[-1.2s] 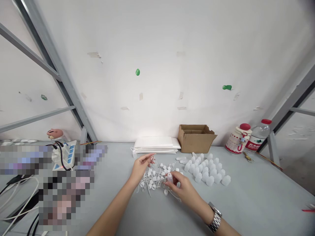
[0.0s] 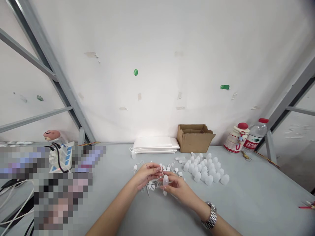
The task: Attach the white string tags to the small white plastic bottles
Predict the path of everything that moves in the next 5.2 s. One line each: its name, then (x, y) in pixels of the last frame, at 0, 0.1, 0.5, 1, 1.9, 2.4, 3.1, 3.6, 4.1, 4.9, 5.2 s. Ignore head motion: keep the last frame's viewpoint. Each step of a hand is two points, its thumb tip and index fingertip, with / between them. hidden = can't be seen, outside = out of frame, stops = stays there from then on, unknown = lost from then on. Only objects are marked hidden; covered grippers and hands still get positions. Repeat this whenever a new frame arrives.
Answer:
small white plastic bottle: (165, 181) (166, 180) (171, 173) (167, 176) (168, 175) (168, 175) stops
left hand: (161, 168)/(161, 168) (161, 168)/(160, 168) (157, 165)/(158, 163) (162, 166)/(160, 165) (166, 170)/(163, 165) (167, 170)/(166, 163) (165, 168)/(164, 160) (165, 166)/(165, 164) (163, 165)/(164, 162) (165, 167)/(164, 164) (161, 164)/(160, 158)
right hand: (161, 186)/(158, 183) (162, 184)/(159, 184) (167, 175)/(166, 175) (164, 179)/(168, 186) (165, 177)/(163, 175) (167, 177)/(164, 169) (169, 177)/(167, 173) (168, 179)/(166, 173) (168, 173)/(166, 180) (169, 177)/(167, 170) (168, 176)/(166, 169)

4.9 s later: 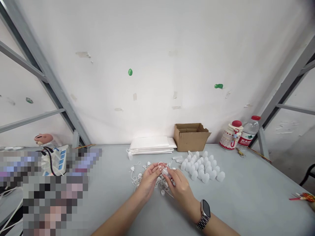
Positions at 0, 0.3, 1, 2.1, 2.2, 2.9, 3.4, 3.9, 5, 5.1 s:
small white plastic bottle: (165, 172) (164, 173) (164, 172) (164, 174) (163, 174) (164, 171) (163, 169) (163, 173) (169, 164) (169, 164)
white string tag loop: (160, 165) (158, 163) (157, 165) (157, 163) (157, 163) (159, 162) (159, 161) (160, 165) (162, 157) (162, 157)
left hand: (162, 167)/(162, 164) (158, 164)/(157, 159) (160, 165)/(160, 161) (160, 165)/(161, 163) (160, 165)/(162, 163) (161, 165)/(164, 163) (159, 163)/(162, 161) (162, 167)/(163, 163) (145, 155)/(145, 152) (147, 157)/(146, 153)
right hand: (167, 177)/(164, 170) (165, 176)/(163, 169) (164, 175)/(163, 171) (163, 174)/(162, 179) (163, 173)/(162, 179) (168, 170)/(166, 179) (165, 171)/(163, 178) (165, 174)/(165, 183) (172, 164)/(168, 169) (172, 165)/(169, 170)

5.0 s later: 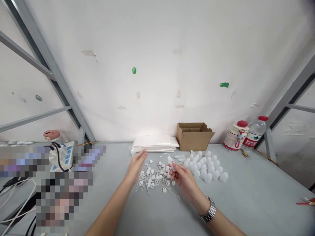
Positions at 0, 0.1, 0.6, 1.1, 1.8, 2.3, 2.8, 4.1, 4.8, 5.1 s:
small white plastic bottle: (171, 163) (171, 163) (168, 163) (166, 166) (167, 172) (166, 172) (166, 171) (166, 170) (167, 168) (166, 171)
white string tag loop: (164, 155) (164, 155) (162, 157) (161, 160) (161, 164) hidden hidden hidden (166, 157) hidden
small white plastic cap: (151, 161) (151, 161) (151, 161) (160, 164) (161, 165) (161, 166) (161, 167) (161, 165) (162, 162) (161, 167)
left hand: (147, 153)/(147, 150) (149, 155)/(148, 151) (151, 161)/(152, 159) (162, 164)/(163, 162) (162, 165)/(161, 161) (162, 165)/(162, 162) (162, 164)/(164, 165) (162, 163)/(167, 164) (162, 163)/(167, 162) (161, 163)/(164, 164)
right hand: (174, 163)/(170, 168) (174, 163)/(171, 169) (172, 165)/(169, 172) (168, 168)/(166, 171) (166, 173)/(166, 173) (166, 171)/(167, 178) (165, 174)/(166, 176) (167, 171)/(167, 174) (169, 169)/(168, 172) (166, 172)/(167, 175)

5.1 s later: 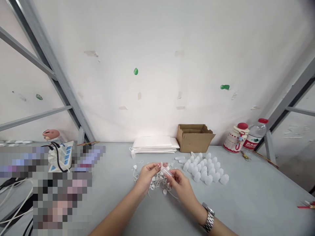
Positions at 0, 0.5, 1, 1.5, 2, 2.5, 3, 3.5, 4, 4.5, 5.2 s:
small white plastic bottle: (166, 173) (166, 175) (167, 178) (167, 172) (166, 174) (167, 172) (167, 172) (167, 174) (167, 172) (168, 171) (127, 150)
small white plastic cap: (162, 168) (163, 170) (164, 172) (162, 169) (162, 170) (163, 169) (163, 170) (163, 170) (163, 168) (164, 167) (132, 147)
left hand: (161, 164)/(165, 165) (164, 167)/(166, 166) (164, 169)/(168, 171) (155, 158)/(158, 157) (156, 161)/(157, 158) (157, 163)/(158, 159) (158, 162)/(159, 159) (160, 165)/(161, 161) (160, 163)/(162, 164) (160, 162)/(164, 161) (134, 148)/(133, 145)
right hand: (167, 173)/(167, 177) (166, 175)/(167, 177) (169, 176)/(166, 183) (168, 172)/(167, 172) (168, 173)/(166, 176) (168, 173)/(167, 177) (168, 173)/(168, 178) (168, 174)/(168, 178) (169, 171)/(167, 176) (171, 168)/(169, 175) (173, 169)/(168, 169)

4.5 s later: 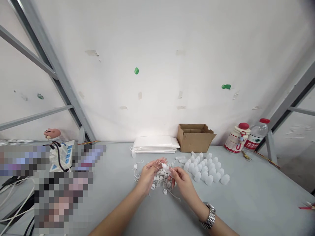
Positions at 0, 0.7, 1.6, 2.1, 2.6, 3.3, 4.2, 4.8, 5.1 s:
small white plastic bottle: (168, 171) (127, 150) (128, 153) (125, 152) (129, 155) stops
small white plastic cap: (164, 167) (132, 146) (129, 150) (125, 149) (129, 152) stops
small white plastic bottle: (187, 167) (187, 167) (187, 167) (187, 167) (187, 167) (176, 173) (163, 195) (169, 175) (170, 174)
white string tag loop: hidden hidden hidden hidden hidden (157, 172) (155, 161) (161, 169) (163, 171)
left hand: (160, 162)/(165, 161) (135, 147)/(134, 145) (130, 153)/(130, 149) (133, 151)/(127, 146) (148, 161)/(149, 158) (163, 177)/(157, 174) (156, 163)/(154, 163) (162, 169)/(164, 170) (164, 172)/(166, 173)
right hand: (171, 168)/(170, 175) (173, 168)/(169, 169) (172, 170)/(168, 171) (175, 167)/(171, 166) (188, 162)/(188, 163) (175, 172)/(174, 173) (164, 201)/(159, 196) (167, 177)/(164, 175) (168, 175)/(165, 173)

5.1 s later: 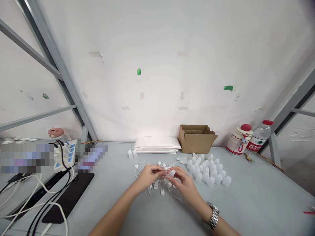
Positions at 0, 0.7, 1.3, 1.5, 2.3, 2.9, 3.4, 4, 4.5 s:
small white plastic bottle: (171, 174) (178, 167) (178, 168) (172, 169) (169, 173) stops
white string tag loop: (164, 172) (157, 164) (163, 166) stops
left hand: (165, 172)/(167, 173) (159, 164)/(159, 166) (165, 169)/(165, 166) (164, 168)/(166, 165) (165, 167)/(167, 167) (167, 167)/(168, 164) (165, 165)/(169, 166) (166, 166)/(172, 169) (164, 165)/(169, 164)
right hand: (169, 176)/(166, 174) (175, 168)/(173, 167) (176, 169)/(170, 166) (171, 172)/(168, 170) (167, 176)/(168, 175) (169, 175)/(168, 170) (169, 178)/(167, 173) (166, 176)/(166, 180) (169, 175)/(167, 183)

